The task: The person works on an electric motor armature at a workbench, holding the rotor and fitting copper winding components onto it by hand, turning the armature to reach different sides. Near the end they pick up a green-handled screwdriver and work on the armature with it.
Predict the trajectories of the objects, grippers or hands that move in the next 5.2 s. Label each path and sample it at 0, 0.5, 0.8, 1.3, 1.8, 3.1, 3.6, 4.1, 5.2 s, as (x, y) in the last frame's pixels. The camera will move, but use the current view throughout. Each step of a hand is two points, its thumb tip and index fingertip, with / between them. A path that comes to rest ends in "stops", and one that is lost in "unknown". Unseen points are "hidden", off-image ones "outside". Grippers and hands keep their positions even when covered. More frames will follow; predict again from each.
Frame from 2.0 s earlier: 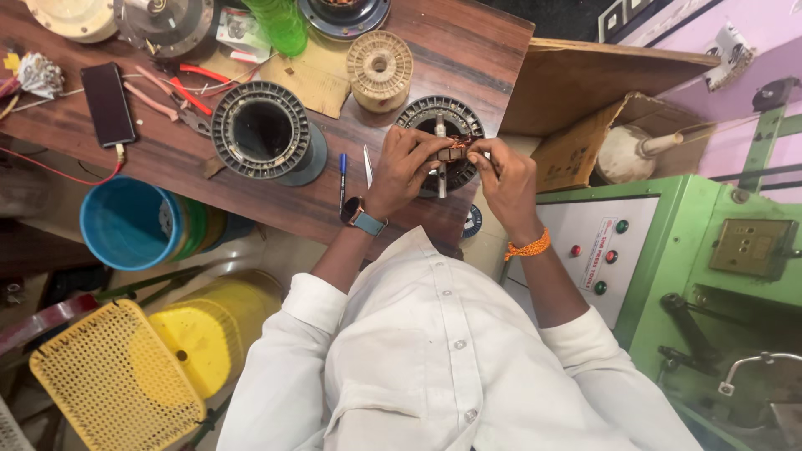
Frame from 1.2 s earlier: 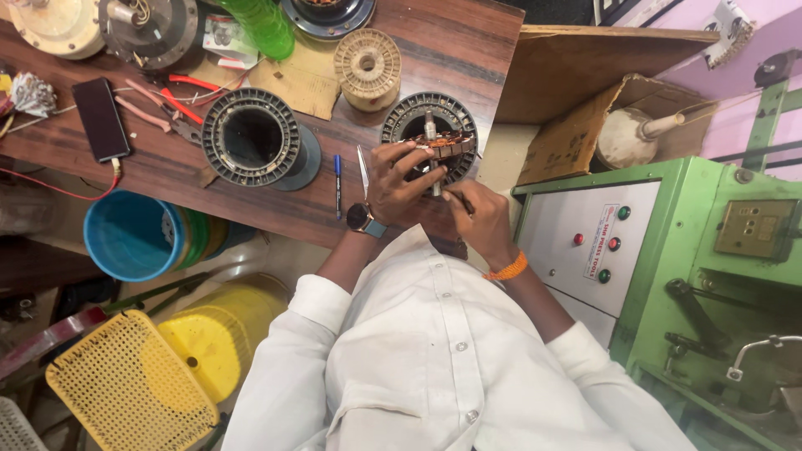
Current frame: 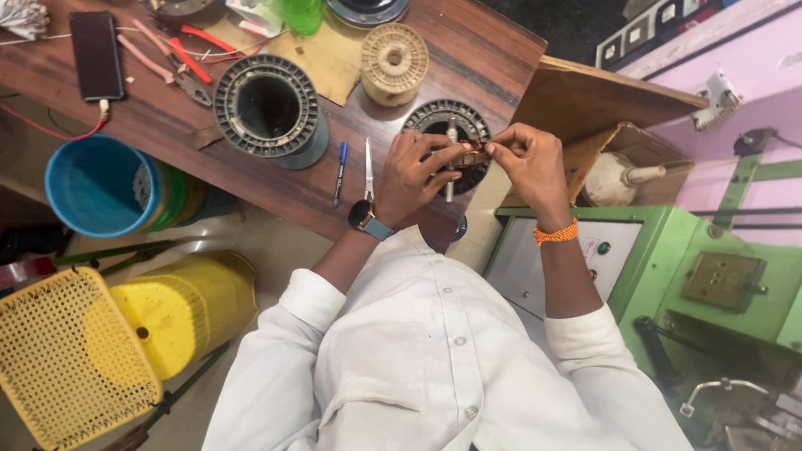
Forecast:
left hand: (456, 178)/(460, 150) (455, 170)/(468, 144) (456, 169)/(469, 142) (458, 173)/(450, 169) (449, 167)/(440, 167) (456, 178)/(476, 166) (464, 181)/(457, 175) (455, 168)/(445, 166) (455, 170)/(481, 156)
right hand: (491, 146)/(494, 146) (476, 181)/(480, 177) (469, 182)/(467, 178) (467, 190)/(472, 187) (456, 133)/(461, 130) (475, 182)/(472, 177) (475, 196)/(479, 194) (451, 141)/(460, 140) (480, 179)/(477, 174)

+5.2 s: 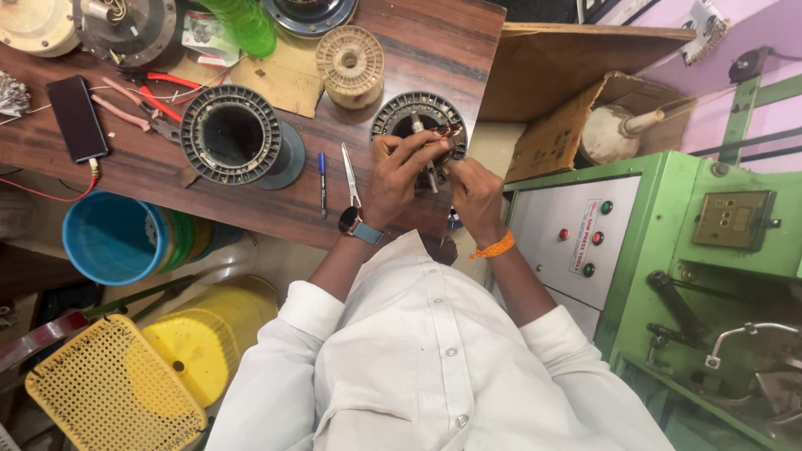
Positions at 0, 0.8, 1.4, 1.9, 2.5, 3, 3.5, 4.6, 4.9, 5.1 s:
copper-wound motor armature with steel shaft: (425, 147) (423, 149) (424, 152) (427, 149) (422, 151) (418, 151) (421, 153) (413, 151) (409, 159) (406, 159)
left hand: (424, 163)/(444, 144) (428, 160)/(413, 163) (429, 161)/(433, 133) (431, 165)/(436, 134) (449, 179)/(429, 169) (433, 160)/(420, 158) (432, 162)/(412, 137) (409, 157)/(416, 138) (419, 194)/(421, 177) (416, 171)/(403, 171)
right hand: (449, 166)/(445, 162) (440, 140)/(444, 135) (454, 127)/(455, 121) (454, 166)/(455, 164) (446, 205)/(449, 201) (451, 160)/(457, 158) (434, 123)/(434, 120) (420, 175)/(416, 169) (423, 199)/(416, 192) (422, 208)/(425, 203)

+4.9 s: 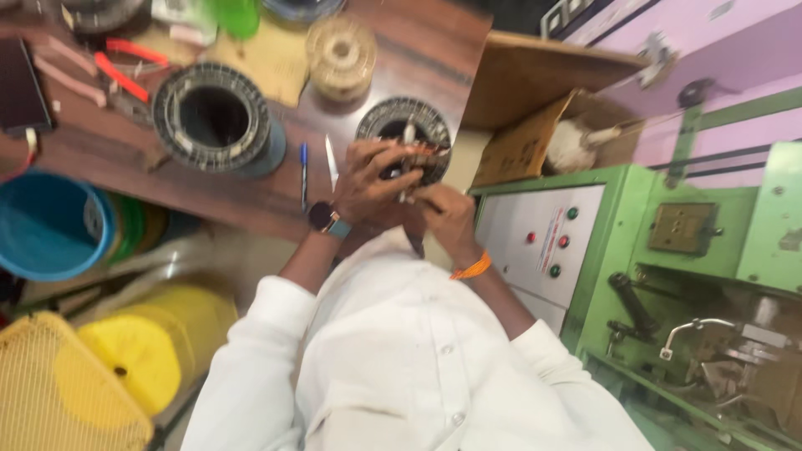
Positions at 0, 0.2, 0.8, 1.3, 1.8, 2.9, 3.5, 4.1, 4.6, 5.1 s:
left hand: (415, 192)/(422, 175) (416, 169)/(403, 168) (406, 169)/(397, 166) (418, 169)/(426, 145) (419, 186)/(422, 178) (405, 167)/(418, 142) (425, 178)/(410, 175) (420, 171)/(396, 171) (423, 171)/(407, 124) (416, 163)/(423, 138)
right hand: (419, 197)/(413, 190) (420, 206)/(424, 201) (418, 123)/(420, 117) (445, 170)/(450, 168) (418, 199)/(414, 194) (444, 167)/(450, 164) (416, 209)/(421, 203) (423, 131)/(423, 125) (450, 135)/(450, 132) (431, 168)/(429, 162)

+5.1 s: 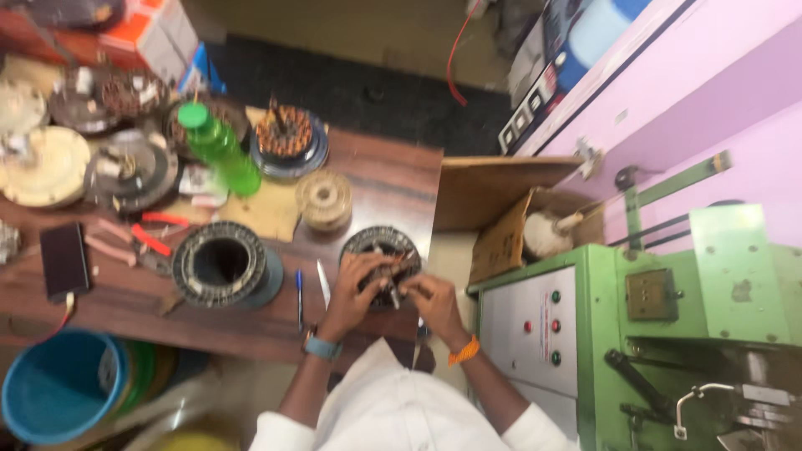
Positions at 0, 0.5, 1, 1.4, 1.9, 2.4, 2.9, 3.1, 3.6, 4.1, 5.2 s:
left hand: (386, 281)/(389, 260) (375, 278)/(394, 269) (386, 275)/(378, 273) (388, 278)/(380, 280) (380, 276)/(376, 260) (394, 281)/(389, 259) (393, 276)/(395, 254) (393, 276)/(395, 253) (400, 282)/(396, 275) (381, 273)/(376, 273) (379, 272)/(376, 247)
right hand: (399, 283)/(396, 279) (392, 295)/(389, 288) (401, 283)/(401, 271) (394, 252)/(396, 249) (378, 248)/(381, 245) (400, 242)/(400, 242) (406, 275)/(406, 268) (403, 281)/(403, 275) (397, 311)/(397, 304) (388, 255)/(389, 249) (386, 258)/(389, 252)

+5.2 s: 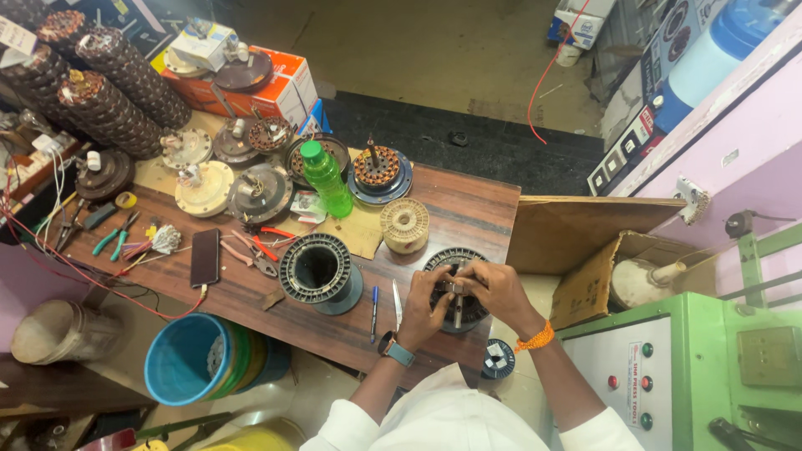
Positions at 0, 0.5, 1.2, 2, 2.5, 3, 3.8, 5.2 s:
left hand: (451, 295)/(450, 270) (457, 298)/(459, 280) (462, 300)/(440, 283) (459, 304)/(463, 281) (457, 304)/(464, 282) (466, 312)/(475, 302) (474, 317)/(468, 308) (464, 303)/(477, 284)
right hand: (458, 280)/(462, 275) (467, 316)/(471, 312) (453, 282)/(462, 279) (475, 266)/(481, 267) (484, 307)/(484, 302) (475, 308)/(475, 300) (473, 325)/(472, 320) (505, 306)/(504, 300)

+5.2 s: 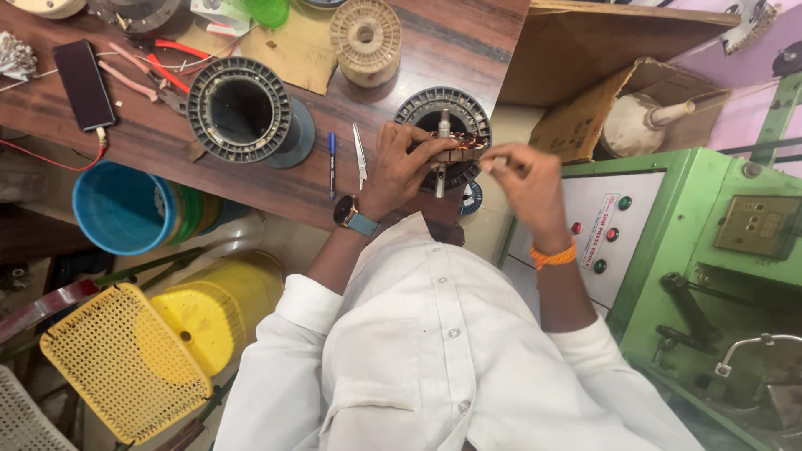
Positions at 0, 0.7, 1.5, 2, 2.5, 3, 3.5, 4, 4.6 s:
left hand: (435, 159)/(453, 138) (453, 170)/(459, 159) (440, 172)/(428, 173) (436, 162)/(426, 166) (437, 166)/(428, 170) (442, 165)/(431, 153) (443, 167)/(456, 138) (438, 192)/(445, 160) (437, 164)/(428, 167)
right hand: (483, 164)/(483, 157) (447, 180)/(450, 172) (455, 184)/(458, 179) (448, 129)/(448, 126) (453, 122)/(453, 120) (445, 117)/(442, 112) (473, 168)/(473, 162) (441, 173)/(441, 163) (446, 190)/(449, 179)

